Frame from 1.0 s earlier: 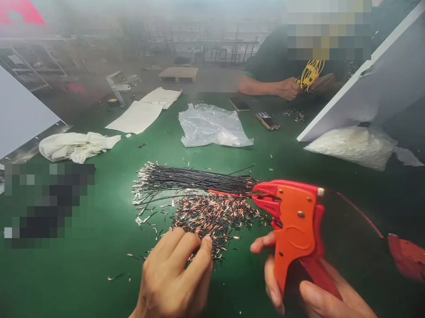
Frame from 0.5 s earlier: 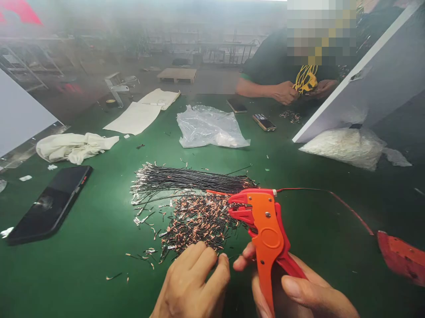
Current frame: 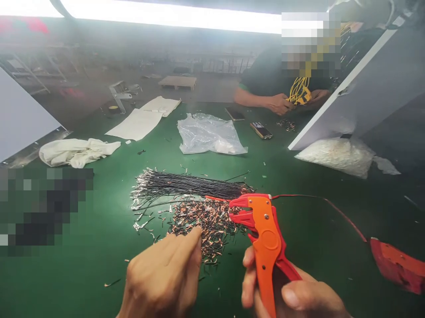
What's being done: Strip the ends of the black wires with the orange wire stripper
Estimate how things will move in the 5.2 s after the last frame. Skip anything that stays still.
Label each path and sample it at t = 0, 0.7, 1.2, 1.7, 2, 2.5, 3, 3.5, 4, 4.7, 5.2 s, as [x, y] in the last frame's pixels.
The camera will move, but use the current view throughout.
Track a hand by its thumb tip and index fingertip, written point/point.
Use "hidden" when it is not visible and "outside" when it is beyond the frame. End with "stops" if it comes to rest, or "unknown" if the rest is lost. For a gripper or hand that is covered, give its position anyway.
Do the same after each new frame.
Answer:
orange wire stripper: [267, 236] [248, 260] [254, 257] [248, 266] [247, 266] [246, 266] [241, 256] [241, 250] [249, 255] [250, 259] [262, 253]
short black wire: hidden [221, 271] [222, 266] [222, 272] [223, 274] [224, 277] hidden hidden hidden [218, 269] [195, 250]
left hand: [195, 243]/[203, 235] [207, 281]/[218, 282] [208, 276]/[217, 278] [210, 283]/[223, 293] [214, 287]/[227, 301] [216, 287]/[228, 305] [216, 276]/[227, 273] [211, 274]/[220, 273] [190, 252]/[200, 241] [206, 277]/[222, 270] [182, 255]/[189, 250]
right hand: [287, 296]/[248, 263] outside/[235, 317] outside/[235, 304] outside outside [261, 301]/outside [251, 270]/[248, 311] [253, 265]/[241, 299] [269, 316]/[226, 278] [263, 316]/[217, 270] [281, 317]/[227, 260]

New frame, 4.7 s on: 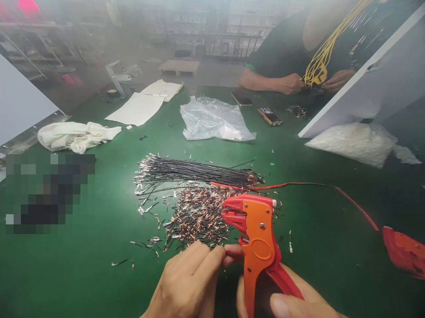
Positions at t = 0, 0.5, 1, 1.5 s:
orange wire stripper: [260, 245] [275, 239] [271, 263] [274, 260]
short black wire: [226, 254] [201, 234] [189, 231] [188, 227]
left hand: [213, 261]/[229, 254] [188, 239]/[195, 234] [175, 244]/[183, 236] [174, 238]/[181, 230]
right hand: [277, 301]/[224, 255] [299, 304]/[234, 245] outside/[232, 288] outside/[238, 293]

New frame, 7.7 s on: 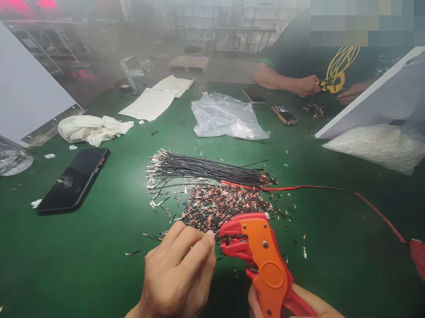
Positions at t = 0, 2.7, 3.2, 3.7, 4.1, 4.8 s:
orange wire stripper: hidden hidden hidden hidden [300, 251] [290, 252]
short black wire: [218, 239] [220, 233] [231, 248] [243, 264] [255, 279] [246, 267]
left hand: [206, 241]/[214, 247] [208, 242]/[216, 237] [208, 239]/[212, 239] [214, 247]/[220, 245] [237, 275]/[244, 277] [239, 279]/[247, 292]

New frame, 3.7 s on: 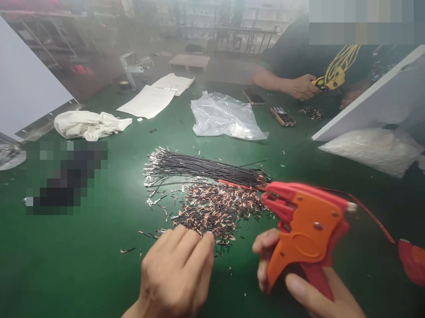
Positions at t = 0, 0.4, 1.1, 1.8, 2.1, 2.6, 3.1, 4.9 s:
orange wire stripper: hidden [294, 250] [284, 250] [321, 210] [297, 236] [276, 256] [299, 258] [265, 248]
short black wire: [238, 262] [249, 276] [241, 265] [232, 253] [232, 262] [236, 262] [214, 243] hidden
left hand: [210, 245]/[215, 243] [232, 273]/[239, 275] [234, 276]/[242, 288] [217, 260]/[227, 266] [236, 255]/[228, 263] [244, 264]/[235, 266] [219, 243]/[211, 248] unknown

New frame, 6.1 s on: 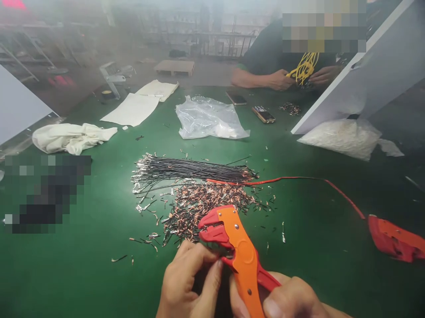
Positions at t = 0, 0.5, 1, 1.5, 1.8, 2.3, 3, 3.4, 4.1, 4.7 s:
orange wire stripper: [244, 251] [245, 254] [244, 251] [253, 230] [267, 219] [263, 233] [265, 221] [260, 225] [254, 229] [259, 221]
short black wire: [222, 255] [224, 263] [225, 256] [218, 254] [226, 263] [222, 264] [219, 253] [220, 254] [215, 253] [218, 270]
left hand: [217, 263]/[222, 271] [219, 267]/[228, 273] [222, 267]/[232, 270] [209, 257]/[218, 256] [209, 259]/[220, 259] [207, 262]/[215, 256] [206, 255]/[211, 255] [203, 252]/[210, 261] [202, 253]/[208, 262] [206, 271]/[220, 263]
right hand: [272, 311]/outside [262, 290]/outside [260, 259]/outside [267, 254]/[248, 281] [271, 258]/[237, 239] [277, 268]/[239, 261] [277, 251]/[240, 249] [273, 254]/[237, 251] [267, 261]/[230, 252] [270, 243]/[237, 241]

